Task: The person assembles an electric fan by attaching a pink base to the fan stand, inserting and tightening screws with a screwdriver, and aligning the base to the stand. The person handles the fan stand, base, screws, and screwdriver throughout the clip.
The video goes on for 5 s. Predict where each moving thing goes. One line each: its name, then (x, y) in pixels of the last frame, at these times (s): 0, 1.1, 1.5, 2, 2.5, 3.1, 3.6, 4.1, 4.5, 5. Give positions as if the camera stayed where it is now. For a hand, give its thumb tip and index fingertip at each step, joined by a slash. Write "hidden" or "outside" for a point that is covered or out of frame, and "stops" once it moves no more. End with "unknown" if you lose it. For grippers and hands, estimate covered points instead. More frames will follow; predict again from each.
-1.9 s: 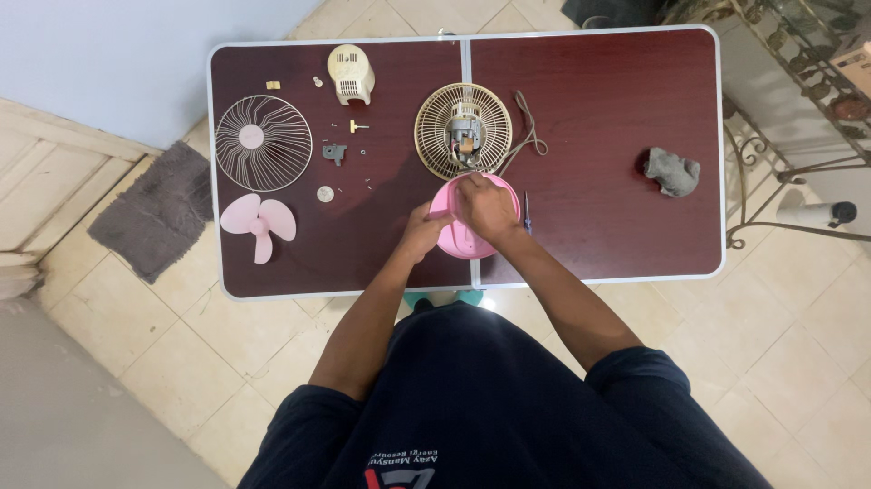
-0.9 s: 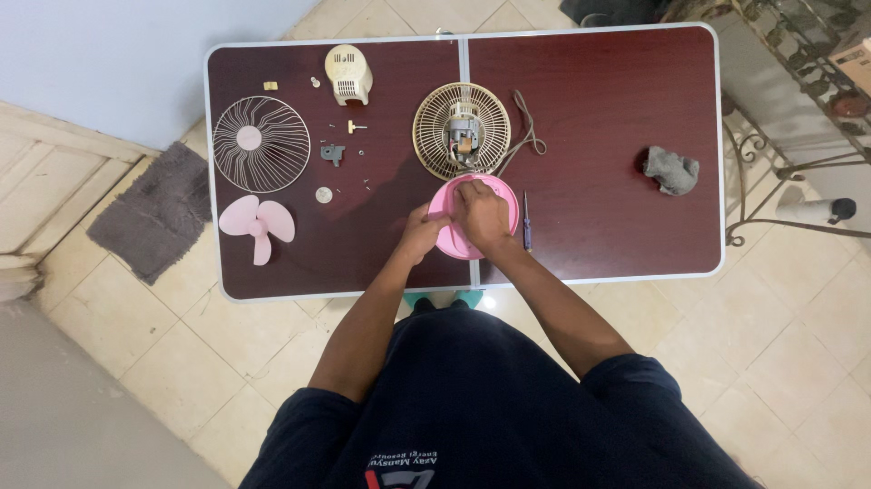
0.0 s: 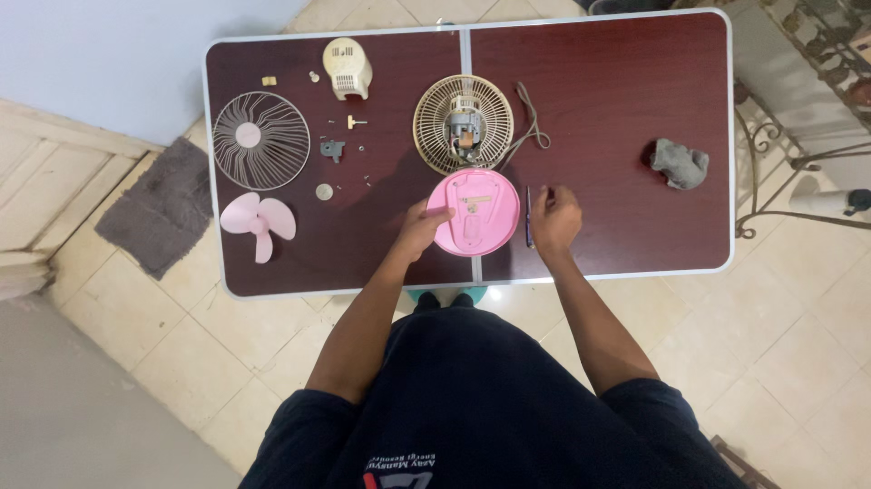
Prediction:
blue-handled screwdriver: (528, 221) (516, 217) (470, 211) (470, 205) (464, 202) (467, 199) (474, 201) (469, 194) stops
right hand: (542, 189)/(545, 193) (522, 233)/(519, 211) (485, 238)/(483, 216) (480, 232)/(479, 208) (472, 216)/(474, 206) (471, 211)/(483, 205) (474, 207)/(489, 201) (475, 197)/(490, 210) (471, 204)/(485, 208) (479, 209)/(483, 205)

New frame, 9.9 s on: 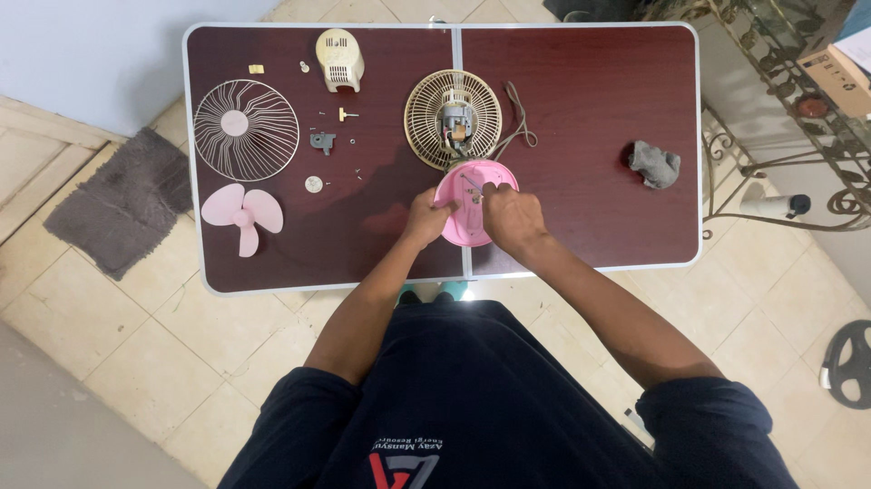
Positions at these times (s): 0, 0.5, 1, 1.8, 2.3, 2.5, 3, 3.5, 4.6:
pink round fan base: (476, 202) (476, 204) (476, 203) (475, 204) (475, 204) (476, 201) (472, 203) (469, 205) (465, 219)
blue-handled screwdriver: (474, 185) (474, 186) (473, 185) (468, 181) (478, 185) (480, 183) (530, 170) (524, 214) (505, 218)
left hand: (458, 202)/(455, 196) (458, 203)/(456, 192) (460, 202)/(457, 192) (458, 203)/(454, 193) (459, 202)/(455, 190) (459, 201)/(456, 192) (453, 202)/(450, 190) (452, 202)/(446, 190) (449, 220)/(445, 208)
right hand: (490, 201)/(491, 197) (484, 200)/(491, 199) (482, 200)/(489, 198) (488, 203)/(484, 193) (487, 188)/(491, 195) (490, 188)/(496, 194) (533, 188)/(534, 188) (521, 222)/(528, 216) (501, 211)/(499, 206)

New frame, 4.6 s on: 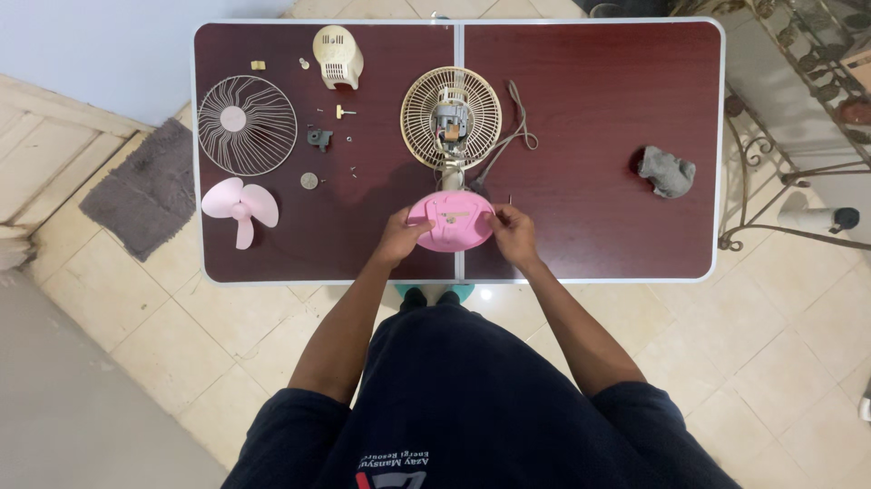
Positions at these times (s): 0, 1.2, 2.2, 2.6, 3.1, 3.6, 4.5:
small metal screw: (355, 175) (355, 175) (355, 175) (350, 186) (351, 185) (344, 183) (331, 190)
left hand: (432, 223)/(431, 210) (396, 245)/(387, 232) (311, 184)/(311, 174) (323, 176)/(327, 170) (325, 177)/(329, 172) (321, 171)/(323, 166) (284, 191)/(297, 194)
right hand: (487, 215)/(486, 209) (470, 244)/(471, 243) (333, 179)/(335, 175) (330, 177)/(333, 172) (332, 176)/(334, 174) (321, 170)/(324, 168) (287, 197)/(285, 188)

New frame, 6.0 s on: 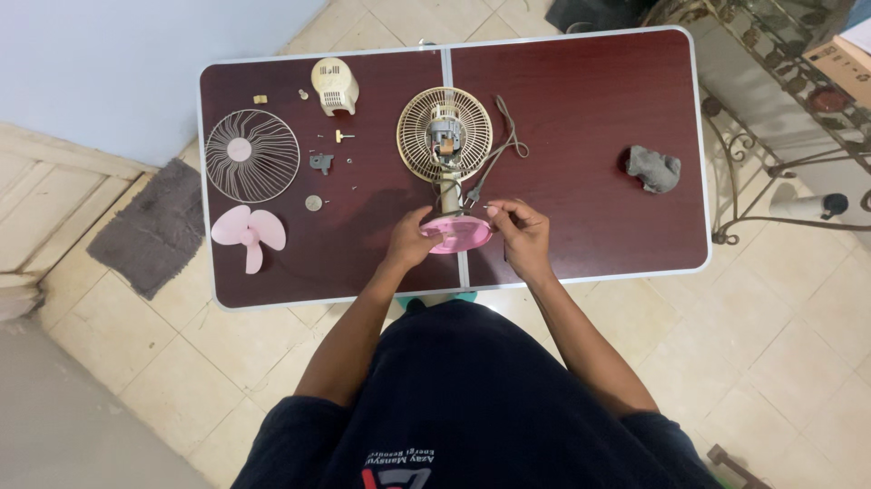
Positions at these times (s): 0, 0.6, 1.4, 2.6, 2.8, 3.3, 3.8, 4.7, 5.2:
pink round fan base: (456, 234) (461, 215) stops
small metal screw: (487, 206) (499, 202) (488, 184) (486, 182) (487, 182) (487, 182) hidden hidden hidden
left hand: (442, 237)/(428, 206) (454, 199)/(440, 198) stops
right hand: (490, 211)/(489, 205) (500, 206)/(500, 202) (491, 186)/(491, 180) (486, 187)/(488, 182) (487, 185)/(489, 182) (488, 190)/(490, 187) (487, 188)/(489, 185) (487, 186)/(489, 184) (504, 185)/(502, 185)

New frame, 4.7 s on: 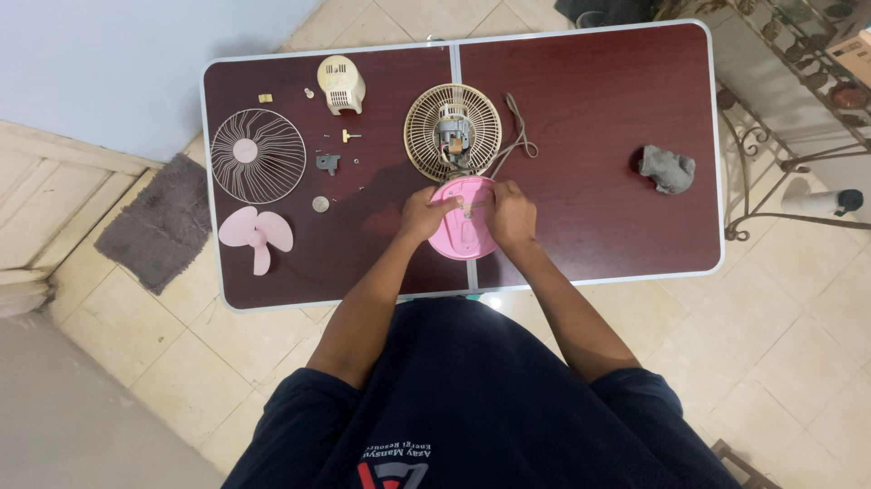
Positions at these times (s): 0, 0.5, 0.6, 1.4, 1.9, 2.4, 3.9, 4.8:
blue-handled screwdriver: hidden hidden hidden (533, 219) (504, 221) (503, 218) (502, 212) (502, 208)
right hand: (491, 192)/(493, 190) (508, 191)/(507, 190) (525, 196)/(523, 197) (534, 235)/(539, 226) (512, 242)/(512, 234) (510, 239)/(514, 225) (512, 228)/(512, 223) (509, 218)/(515, 221)

